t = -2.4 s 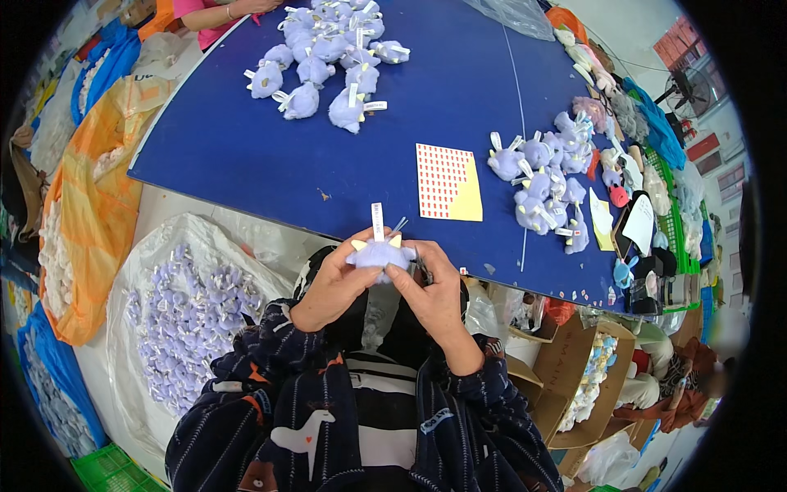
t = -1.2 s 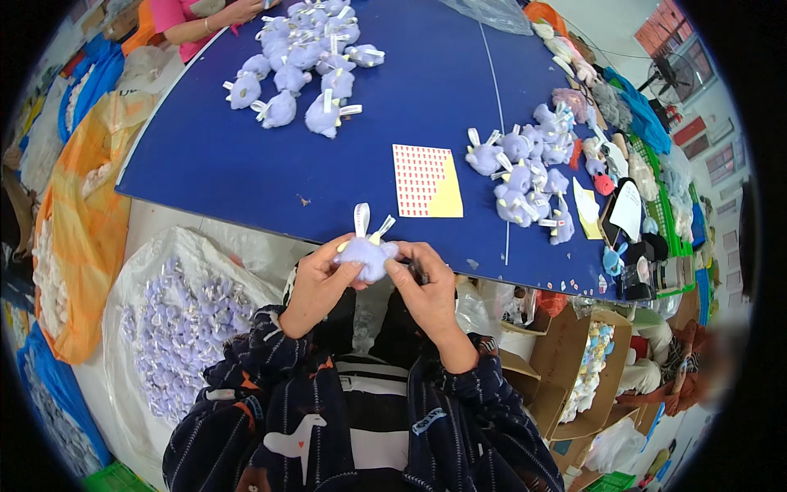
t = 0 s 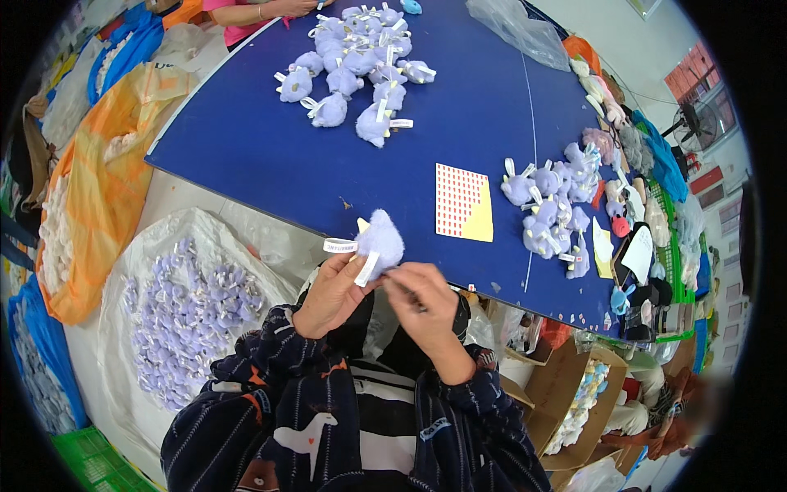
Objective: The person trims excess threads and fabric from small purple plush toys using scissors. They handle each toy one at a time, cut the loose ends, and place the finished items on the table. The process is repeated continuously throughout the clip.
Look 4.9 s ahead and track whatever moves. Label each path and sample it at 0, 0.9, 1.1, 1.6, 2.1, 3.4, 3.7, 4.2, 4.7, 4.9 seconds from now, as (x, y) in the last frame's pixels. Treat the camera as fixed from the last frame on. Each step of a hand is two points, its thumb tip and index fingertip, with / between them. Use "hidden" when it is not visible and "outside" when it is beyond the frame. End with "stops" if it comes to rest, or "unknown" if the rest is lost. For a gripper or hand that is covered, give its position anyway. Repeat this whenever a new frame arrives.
small purple plush toy: (380, 242) (374, 246) (386, 251) (313, 267) hidden hidden hidden hidden hidden hidden
small purple plush toy: (330, 111) (330, 111) (330, 111) (330, 111) (330, 111) (330, 111) (334, 109) (351, 160) (381, 191) (378, 182)
small dark thread snips: (409, 296) (412, 271) (422, 270) (375, 276) (422, 156) (432, 190) (459, 158) (428, 173) (426, 183) (445, 175)
yellow sheet of red stickers: (464, 203) (464, 203) (464, 203) (464, 203) (464, 203) (458, 191) (471, 171) stops
left hand: (358, 256)/(377, 245) (361, 260)/(366, 241) (384, 268)/(388, 247) (316, 285)/(315, 258) (173, 337)/(176, 333) (333, 281)/(336, 272) (337, 113)/(332, 96) (337, 151)/(349, 133) (381, 188)/(380, 167) (373, 182)/(372, 164)
right hand: (387, 282)/(395, 271) (382, 263)/(392, 239) (394, 270)/(406, 244) (353, 283)/(354, 253) (397, 153)/(395, 152) (430, 191)/(440, 166) (450, 159)/(461, 143) (407, 172)/(406, 162) (402, 180)/(402, 170) (409, 178)/(408, 173)

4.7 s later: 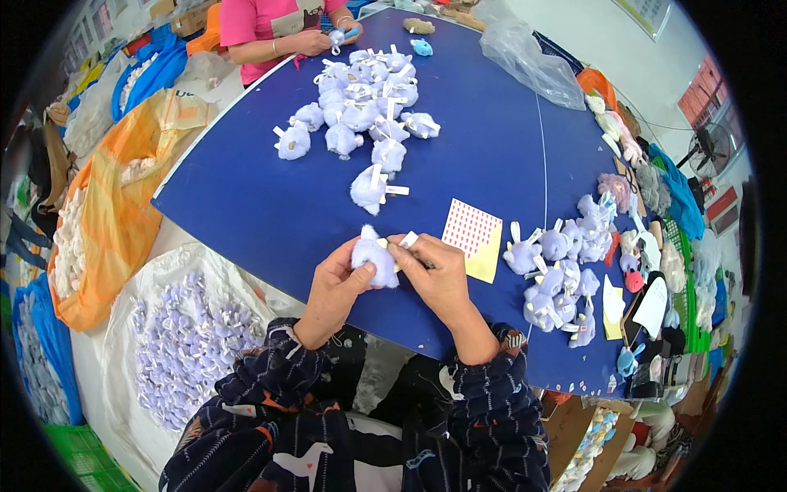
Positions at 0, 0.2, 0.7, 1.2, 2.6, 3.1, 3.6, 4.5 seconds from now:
small purple plush toy: (369, 188) (369, 188) (369, 188) (369, 188) (367, 230) (368, 236) (171, 282) hidden
small purple plush toy: (293, 141) (293, 141) (293, 141) (293, 141) (293, 141) (293, 141) (293, 141) (365, 229)
small dark thread snips: (418, 257) (439, 249) (428, 250) (423, 256) (410, 230) (401, 238) (433, 226) (407, 232)
left hand: (371, 262)/(373, 236) (364, 255)/(366, 232) (369, 259)/(375, 234) (345, 247)/(357, 231) (357, 232)/(365, 213) (345, 221)/(371, 214) (178, 232)/(193, 220) (360, 237)/(355, 201)
right hand: (393, 254)/(394, 242) (400, 253)/(400, 245) (396, 256)/(403, 260) (394, 258)/(402, 257) (377, 246)/(387, 222) (381, 242)/(389, 231) (399, 219)/(406, 233) (375, 239)/(383, 214)

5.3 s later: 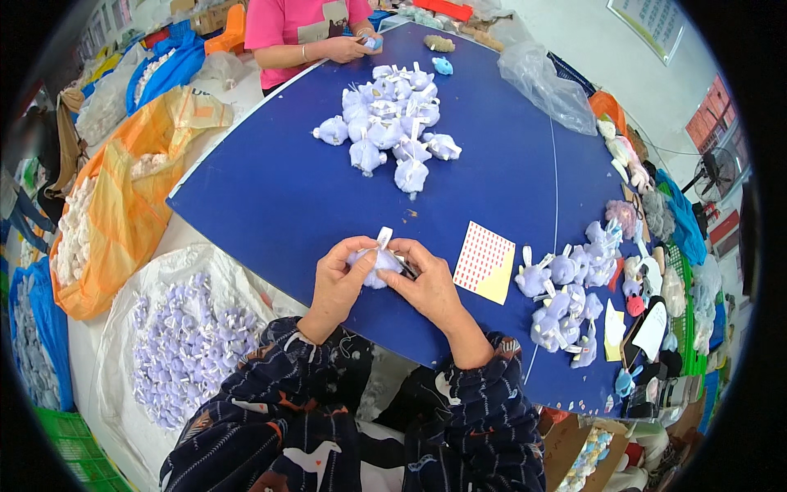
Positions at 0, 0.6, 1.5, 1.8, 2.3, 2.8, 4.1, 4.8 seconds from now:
small purple plush toy: (375, 264) (375, 254) (174, 298) hidden hidden hidden hidden hidden
small purple plush toy: (411, 175) (411, 175) (411, 175) (406, 172) (411, 225) (407, 230) (388, 244) (408, 240)
small dark thread snips: (407, 267) (419, 253) (454, 239) (468, 231) (452, 232) (434, 252) (426, 241) (440, 234)
left hand: (373, 257)/(373, 239) (371, 262)/(373, 234) (217, 235)/(250, 227) (406, 182)/(400, 158) (401, 236)/(404, 206) (385, 225)/(397, 214) (367, 212)/(399, 221) (391, 231)/(403, 223)
right hand: (382, 273)/(389, 250) (393, 260)/(404, 228) (435, 231)/(417, 239) (448, 221)/(432, 229) (424, 235)/(430, 214) (411, 248)/(421, 219) (399, 255)/(411, 242) (415, 240)/(414, 238)

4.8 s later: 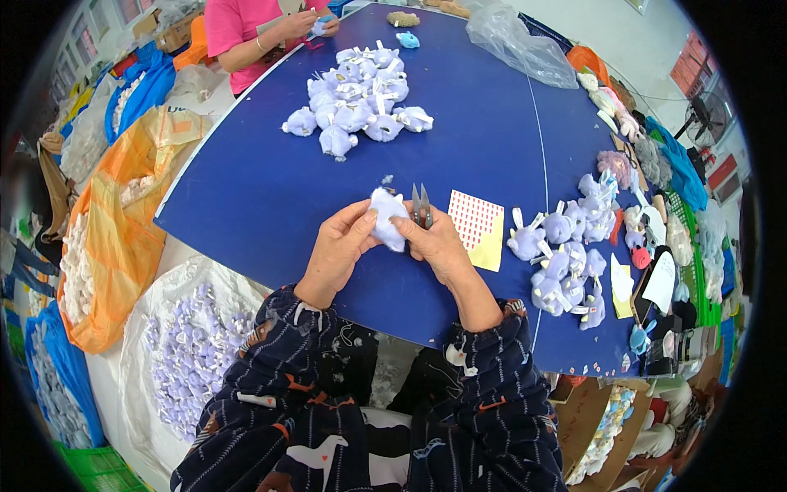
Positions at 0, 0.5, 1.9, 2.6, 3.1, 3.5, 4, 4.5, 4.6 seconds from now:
small purple plush toy: (389, 219) (398, 219) (402, 209) (414, 211) (406, 209) (404, 210) (375, 213) (377, 226) (378, 224)
small dark thread snips: (421, 208) (428, 207) (456, 202) (463, 201) (446, 211) (432, 219) (415, 229) stops
left hand: (369, 212)/(382, 202) (377, 218)/(387, 204) (404, 224)/(393, 202) (410, 214)/(407, 194) (406, 207)/(406, 190) (407, 200)/(408, 187) (372, 216)/(372, 199) (376, 229)/(384, 205) (377, 230)/(384, 208)
right hand: (395, 218)/(396, 215) (412, 212)/(412, 224) (431, 204)/(433, 208) (435, 203)/(441, 202) (425, 212)/(427, 209) (420, 216)/(425, 214) (392, 228)/(397, 226) (389, 235)/(397, 234) (387, 234)/(396, 234)

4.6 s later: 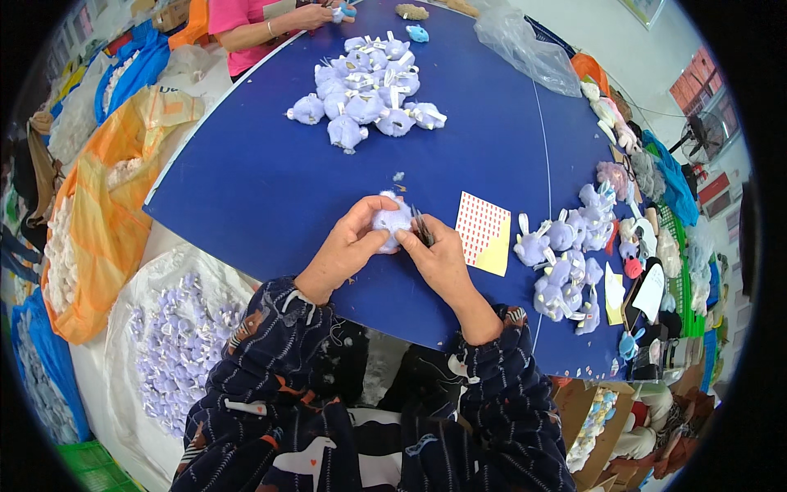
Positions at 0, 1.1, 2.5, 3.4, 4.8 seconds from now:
small purple plush toy: (391, 223) (409, 216) (401, 226) (398, 235) (417, 209)
small dark thread snips: (421, 229) (436, 239) (421, 242) (422, 242) (440, 219)
left hand: (389, 229)/(397, 206) (405, 212)/(415, 197) (387, 193)/(384, 206) (395, 197)/(384, 216) (398, 199)/(414, 192)
right hand: (399, 233)/(407, 234) (411, 235)/(416, 235) (394, 243)/(402, 221) (396, 242)/(399, 225) (421, 223)/(429, 203)

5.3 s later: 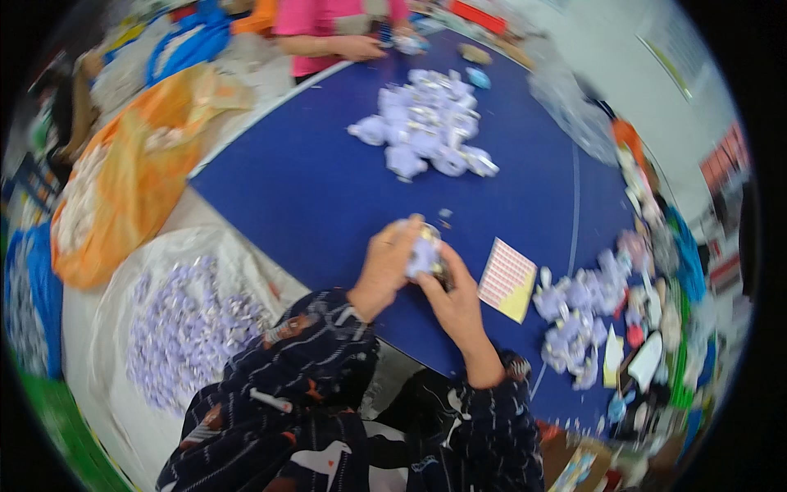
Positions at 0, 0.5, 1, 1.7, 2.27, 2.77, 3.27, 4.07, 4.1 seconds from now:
small purple plush toy: (403, 161) (403, 161) (403, 161) (412, 166) (462, 239) (458, 244) (449, 246) (461, 252) (461, 252)
small dark thread snips: (443, 271) (457, 270) (481, 268) (486, 264) (499, 256) (478, 264) (468, 265) (492, 254) (494, 254)
left hand: (418, 220)/(426, 233) (419, 224)/(432, 227) (424, 229)/(435, 226) (414, 179)/(414, 153) (446, 223)/(460, 227) (449, 231)/(454, 230) (441, 227)/(459, 232) (455, 246)/(466, 236) (457, 247)/(468, 234)
right hand: (419, 276)/(432, 244) (437, 268)/(446, 241) (463, 257)/(458, 258) (469, 249)/(461, 251) (476, 249)/(482, 237) (455, 260)/(475, 239) (455, 259)/(467, 242) (474, 253)/(469, 256) (476, 252)/(470, 255)

